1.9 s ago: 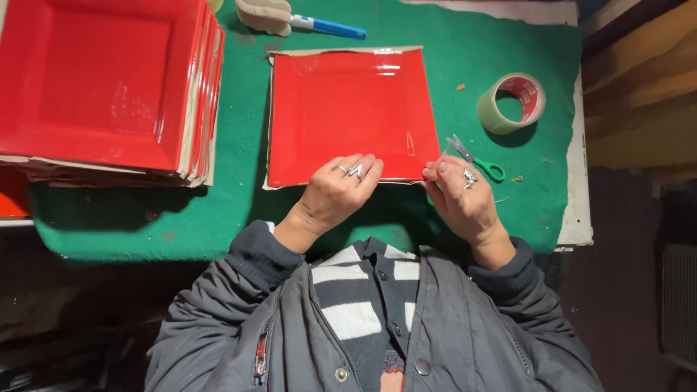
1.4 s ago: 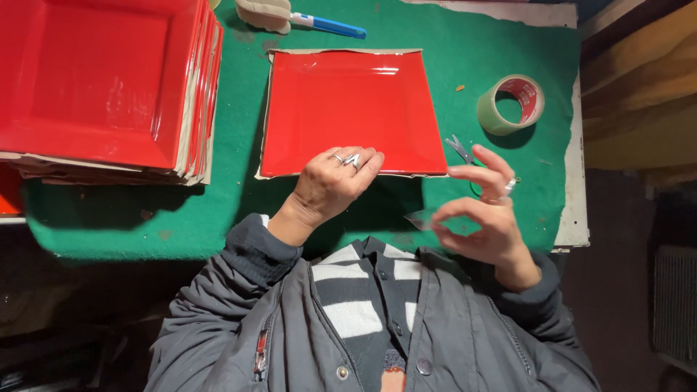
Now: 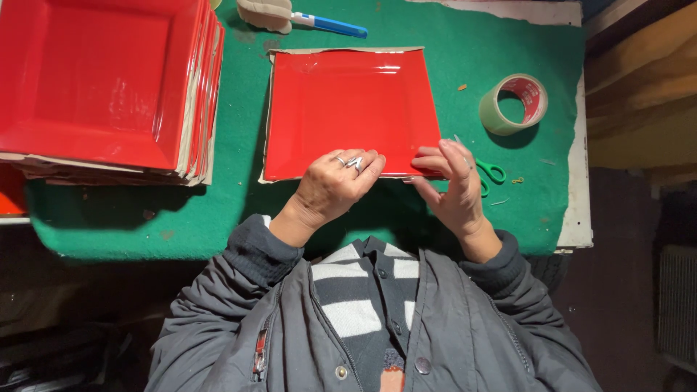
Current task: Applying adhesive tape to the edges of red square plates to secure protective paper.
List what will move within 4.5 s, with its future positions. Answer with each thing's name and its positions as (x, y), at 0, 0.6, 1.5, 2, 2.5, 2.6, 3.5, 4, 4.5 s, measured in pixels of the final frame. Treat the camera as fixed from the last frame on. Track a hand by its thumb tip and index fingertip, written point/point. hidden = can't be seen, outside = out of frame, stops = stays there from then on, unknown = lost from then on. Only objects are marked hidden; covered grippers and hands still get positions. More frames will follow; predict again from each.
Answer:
red square plate with paper backing: (352, 114) (353, 114) (350, 115) (350, 115) (350, 117) (351, 119) (345, 129) (340, 135) (347, 141)
left hand: (367, 170)/(376, 158) (366, 171)/(377, 160) (365, 173)/(373, 163) (366, 176)/(374, 165) (369, 178)/(372, 170) (368, 180)/(372, 173) (348, 199)/(356, 188) (330, 209)/(340, 197) (284, 181)/(292, 173)
right hand: (411, 178)/(439, 146) (409, 183)/(428, 146) (406, 189)/(425, 141) (409, 180)/(416, 176) (405, 167)/(440, 117) (404, 163)/(441, 110) (406, 200)/(413, 150) (415, 162)/(392, 144) (391, 205)/(376, 185)

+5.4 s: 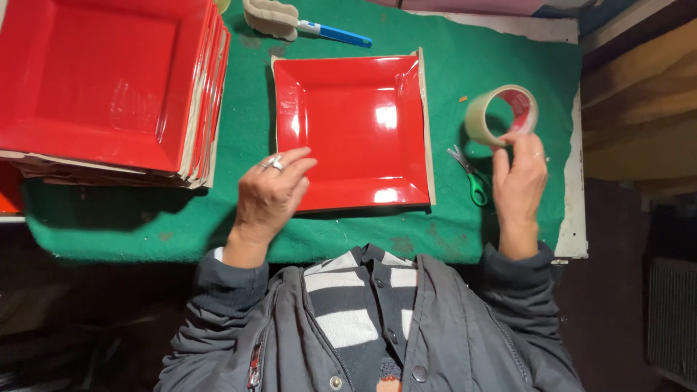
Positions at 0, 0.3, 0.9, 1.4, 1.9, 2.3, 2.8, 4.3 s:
roll of clear tape: (501, 117) (388, 168) (368, 167) (375, 191) (383, 177) (381, 174) (379, 188) (361, 180)
left hand: (305, 178)/(311, 162) (377, 215)/(352, 135) (354, 202)/(348, 156) (345, 200)/(362, 155) (371, 186)/(367, 175) (360, 176)/(355, 170) (350, 174)/(348, 170) (358, 155)/(356, 150)
right hand: (499, 149)/(504, 139) (409, 194)/(407, 185) (397, 194)/(401, 179) (398, 194)/(398, 183) (380, 196)/(391, 186) (382, 207)/(389, 188) (387, 219)/(404, 209) (484, 175)/(483, 165)

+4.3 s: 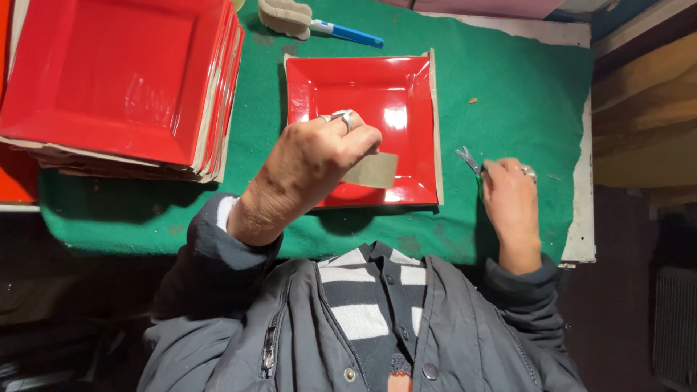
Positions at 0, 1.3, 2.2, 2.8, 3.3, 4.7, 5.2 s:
roll of clear tape: (368, 169) (382, 172) (367, 77) stops
green-handled scissors: (479, 172) (419, 187) (470, 155) (459, 163) stops
strip of clear tape: hidden hidden (360, 166) (380, 205) (407, 170) (345, 192) (344, 193)
left hand: (364, 148)/(362, 143) (375, 172)/(382, 159) (337, 153)/(324, 144) (366, 183)/(370, 202) (316, 216)/(320, 192) (324, 190)/(327, 185) (327, 202)/(324, 203)
right hand: (486, 174)/(485, 165) (425, 216)/(435, 179) (465, 179)/(492, 159) (408, 207)/(416, 174) (422, 190)/(429, 177) (356, 196)/(357, 185) (353, 196)/(355, 174)

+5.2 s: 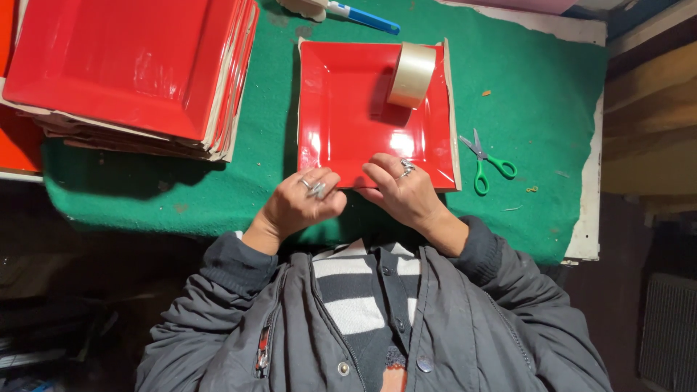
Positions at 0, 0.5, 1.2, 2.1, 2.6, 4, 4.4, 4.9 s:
roll of clear tape: (412, 75) (412, 75) (412, 75) (412, 75) (412, 75) (420, 155) (406, 150) (416, 146)
left hand: (336, 192)/(334, 193) (350, 189)/(354, 180) (339, 189)/(350, 177) (335, 197)/(335, 180) (348, 205)/(335, 183) (367, 188)/(369, 174) (383, 187)/(368, 121) (378, 170)/(396, 150)
right hand: (363, 187)/(368, 165) (365, 188)/(371, 183) (377, 185)/(369, 178) (369, 198)/(351, 180) (407, 150)/(418, 125) (410, 185)/(402, 169) (402, 186)/(397, 175) (401, 186)/(400, 173)

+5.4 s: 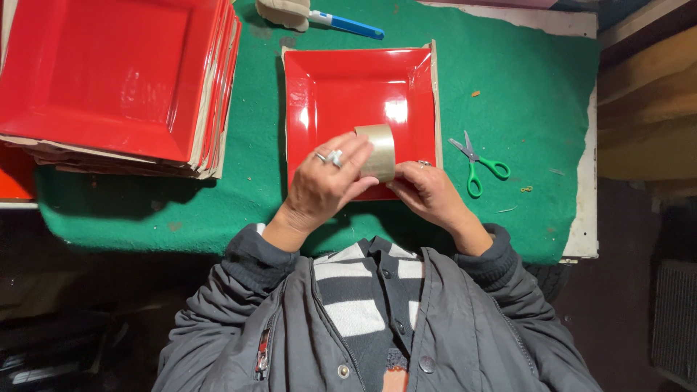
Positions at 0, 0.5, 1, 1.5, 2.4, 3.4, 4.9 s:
roll of clear tape: (375, 152) (373, 157) (374, 157) (373, 157) (371, 157) (372, 159) (370, 171)
left hand: (372, 179)/(367, 143) (373, 191)/(362, 132) (372, 190)/(363, 133) (371, 190)/(364, 135) (372, 193)/(364, 136) (370, 195)/(361, 135) (372, 188)/(366, 165)
right hand: (390, 187)/(390, 177) (381, 183)/(377, 170) (377, 191)/(363, 178) (374, 189)/(363, 175) (368, 183)/(361, 168) (389, 186)/(373, 166) (398, 181)/(386, 177)

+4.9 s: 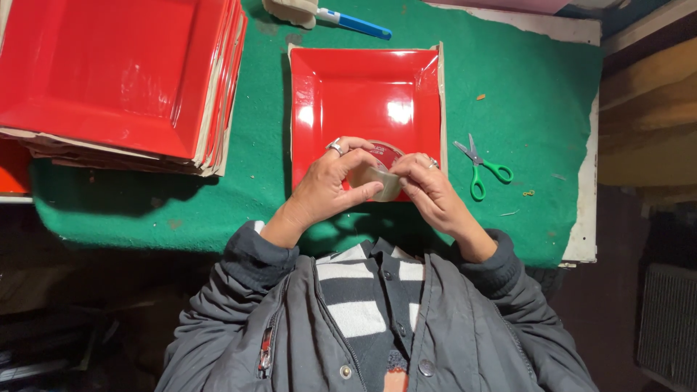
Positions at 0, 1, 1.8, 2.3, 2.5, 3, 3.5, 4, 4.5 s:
left hand: (379, 188)/(373, 165) (376, 170)/(369, 166) (385, 191)/(367, 162) (380, 204)/(376, 159) (383, 204)/(379, 154) (382, 199)/(388, 156) (384, 201)/(387, 161) stops
right hand: (405, 181)/(392, 177) (402, 177)/(395, 176) (402, 178)/(394, 177) (404, 174)/(397, 175) (407, 174)/(395, 167) (391, 192)/(397, 171) (395, 192)/(399, 174) stops

